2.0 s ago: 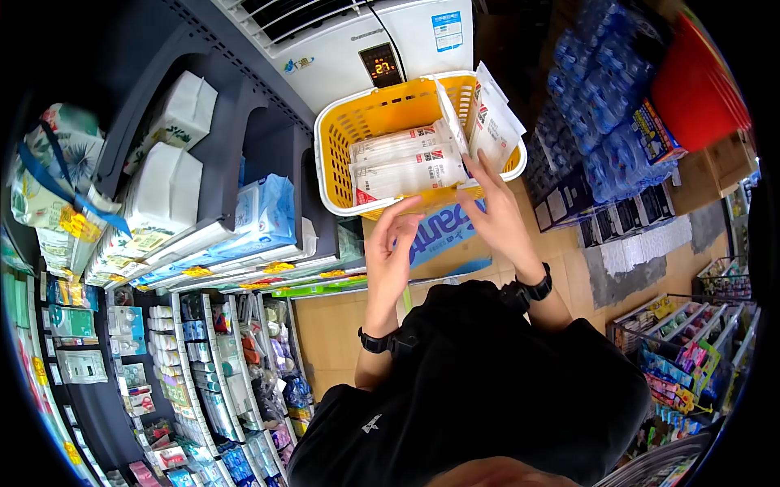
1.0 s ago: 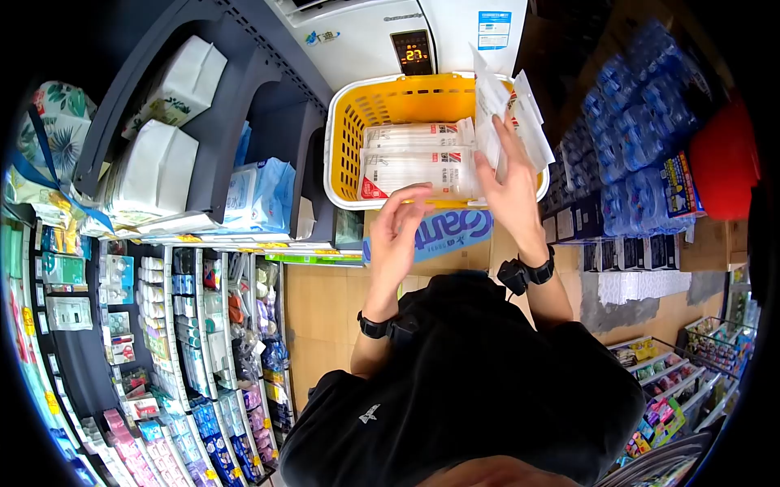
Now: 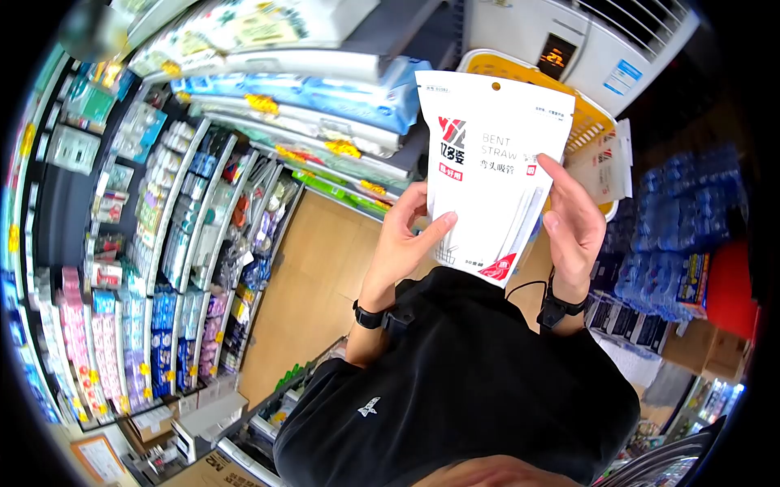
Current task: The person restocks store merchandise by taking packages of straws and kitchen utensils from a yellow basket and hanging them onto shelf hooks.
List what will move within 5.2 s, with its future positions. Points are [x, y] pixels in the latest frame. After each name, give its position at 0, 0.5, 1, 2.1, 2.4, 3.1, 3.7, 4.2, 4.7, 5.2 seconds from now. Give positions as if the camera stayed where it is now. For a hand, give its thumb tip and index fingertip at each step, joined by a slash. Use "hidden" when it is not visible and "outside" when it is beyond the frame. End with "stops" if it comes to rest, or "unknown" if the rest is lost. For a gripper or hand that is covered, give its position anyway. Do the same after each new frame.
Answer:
white pack of bent straws: [487, 174] [256, 270] [196, 331] [106, 246] [88, 236] [61, 219] [55, 209] [54, 206] [55, 207] [60, 196]
left hand: [454, 217]/[448, 192] [283, 293]/[274, 276] [221, 347]/[216, 338] [116, 258]/[99, 263] [93, 247]/[76, 249] [62, 225]/[50, 227] [56, 215]/[44, 216] [55, 212]/[44, 214] [54, 214]/[46, 216] [58, 225]/[51, 226]
right hand: [546, 220]/[546, 165] [333, 276]/[316, 223] [272, 344]/[267, 331] [157, 239]/[154, 235] [134, 227]/[131, 224] [86, 211]/[85, 209] [80, 203]/[77, 199] [78, 200]/[76, 196] [76, 199]/[75, 195] [75, 194]/[74, 189]

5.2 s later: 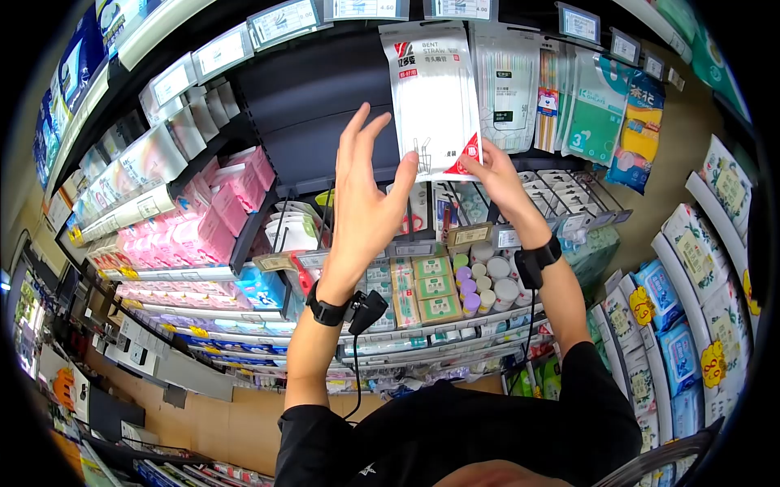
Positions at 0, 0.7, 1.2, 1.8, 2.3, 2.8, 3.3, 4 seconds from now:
left hand: [411, 156]/[387, 119] [352, 324]/[329, 286] [449, 449]/[427, 403] outside outside outside unknown
right hand: [461, 156]/[458, 141] [483, 209]/[502, 164] [545, 412]/[547, 370] outside/[575, 479] outside unknown

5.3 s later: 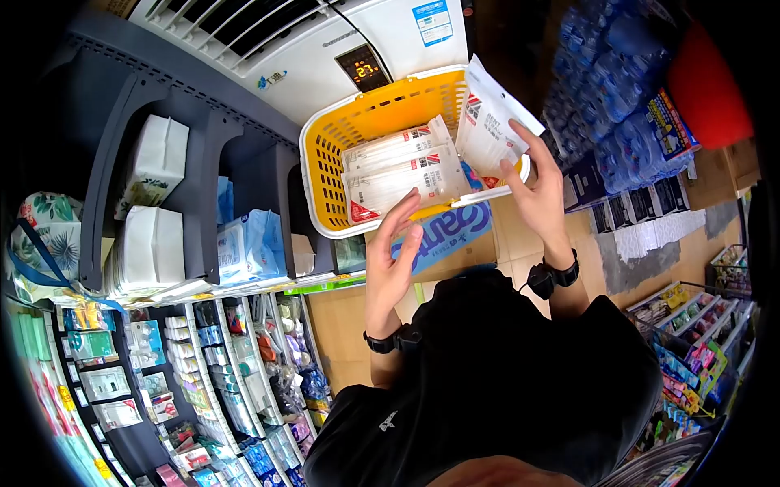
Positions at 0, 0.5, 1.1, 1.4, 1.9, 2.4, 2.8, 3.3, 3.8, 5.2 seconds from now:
white pack of bent straws: [490, 125] [465, 140] [336, 298] [271, 362] [254, 445] [240, 447] [203, 435] [172, 423] [145, 424] [124, 420]
left hand: [421, 227]/[416, 200] [413, 251]/[348, 208] [335, 357]/[324, 336] [283, 411]/[274, 396] [266, 473]/[261, 466] [254, 469]/[251, 467] [214, 454]/[212, 455] [182, 442]/[179, 445] [153, 441]/[150, 445] [132, 438]/[128, 440]
right hand: [507, 164]/[513, 126] [533, 194]/[552, 138] [339, 303]/[318, 249] [289, 377]/[258, 340] [277, 461]/[256, 442] [256, 454]/[241, 439] [221, 438]/[205, 423] [187, 422]/[169, 410] [157, 424]/[145, 417] [135, 424]/[123, 416]

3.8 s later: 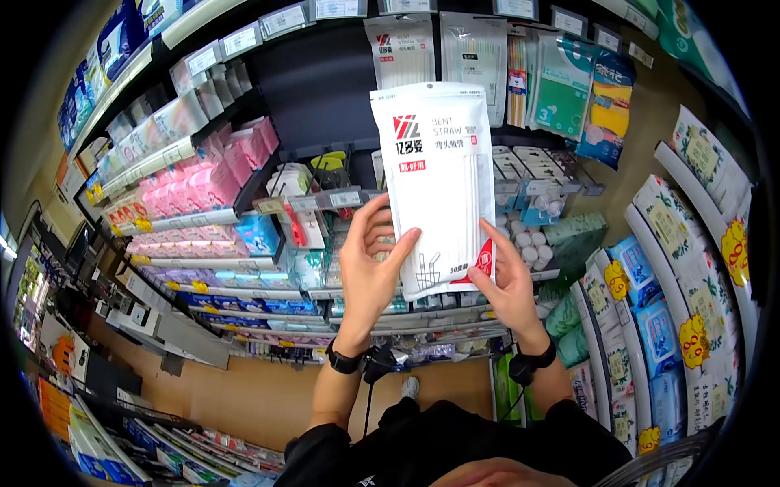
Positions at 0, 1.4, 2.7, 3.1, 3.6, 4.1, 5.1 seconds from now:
white pack of bent straws: [439, 190] [410, 95] [434, 102] stops
left hand: [416, 233]/[389, 197] [390, 117]/[369, 93] [399, 251]/[378, 214] [433, 381]/[418, 352] [461, 443]/[455, 416] outside unknown
right hand: [473, 271]/[483, 222] [436, 152]/[449, 115] [457, 257]/[452, 212] [487, 374]/[480, 344] [516, 451]/[519, 418] outside unknown

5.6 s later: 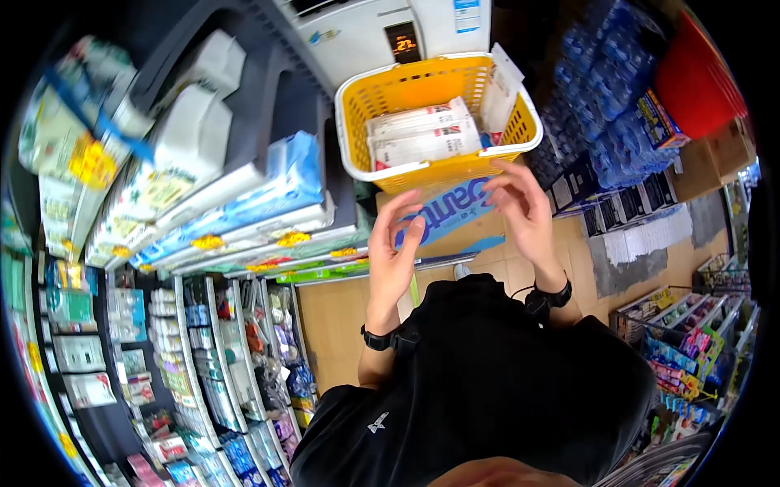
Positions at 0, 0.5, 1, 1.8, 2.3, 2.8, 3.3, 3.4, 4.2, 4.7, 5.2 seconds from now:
white pack of bent straws: [500, 93] [503, 87] [498, 89] [505, 69] [376, 220] [294, 398] [269, 453] [262, 452] [188, 424] [170, 408] [134, 405]
left hand: [423, 220]/[416, 193] [479, 153]/[459, 123] [318, 84]/[297, 51] [265, 252]/[194, 164] [354, 302]/[306, 271] [315, 435]/[302, 422] [288, 481]/[282, 474] [285, 480]/[279, 473] [221, 445]/[215, 443] [197, 428]/[193, 427] [159, 423]/[155, 422]
right hand: [499, 193]/[495, 164] [515, 108]/[516, 87] [510, 97]/[508, 81] [569, 87]/[567, 64] [436, 187]/[415, 171] [284, 390]/[255, 363] [311, 456]/[300, 443] [300, 457]/[290, 445] [212, 420]/[201, 411] [192, 401]/[175, 388] [153, 400]/[139, 390]

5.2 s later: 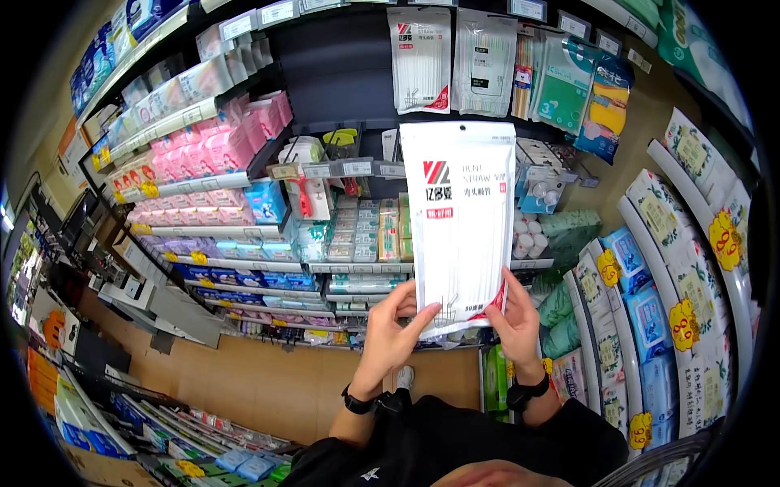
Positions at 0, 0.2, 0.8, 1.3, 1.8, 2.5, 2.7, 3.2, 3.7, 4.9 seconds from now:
white pack of bent straws: [459, 226] [453, 167] [433, 91] [436, 80] [429, 76] [423, 64] stops
left hand: [435, 309]/[427, 283] [429, 241]/[421, 217] [414, 142]/[407, 125] [416, 125]/[409, 109] [408, 118]/[401, 104] [368, 171]/[367, 155] [369, 193]/[367, 175] [409, 305]/[411, 285] [408, 412]/[418, 395] outside
right hand: [488, 310]/[501, 269] [482, 246]/[495, 208] [460, 151]/[471, 121] [460, 133]/[473, 105] [455, 120]/[465, 95] [445, 102]/[446, 90] [459, 121]/[462, 104] [529, 280]/[498, 258] [514, 407]/[507, 374] outside

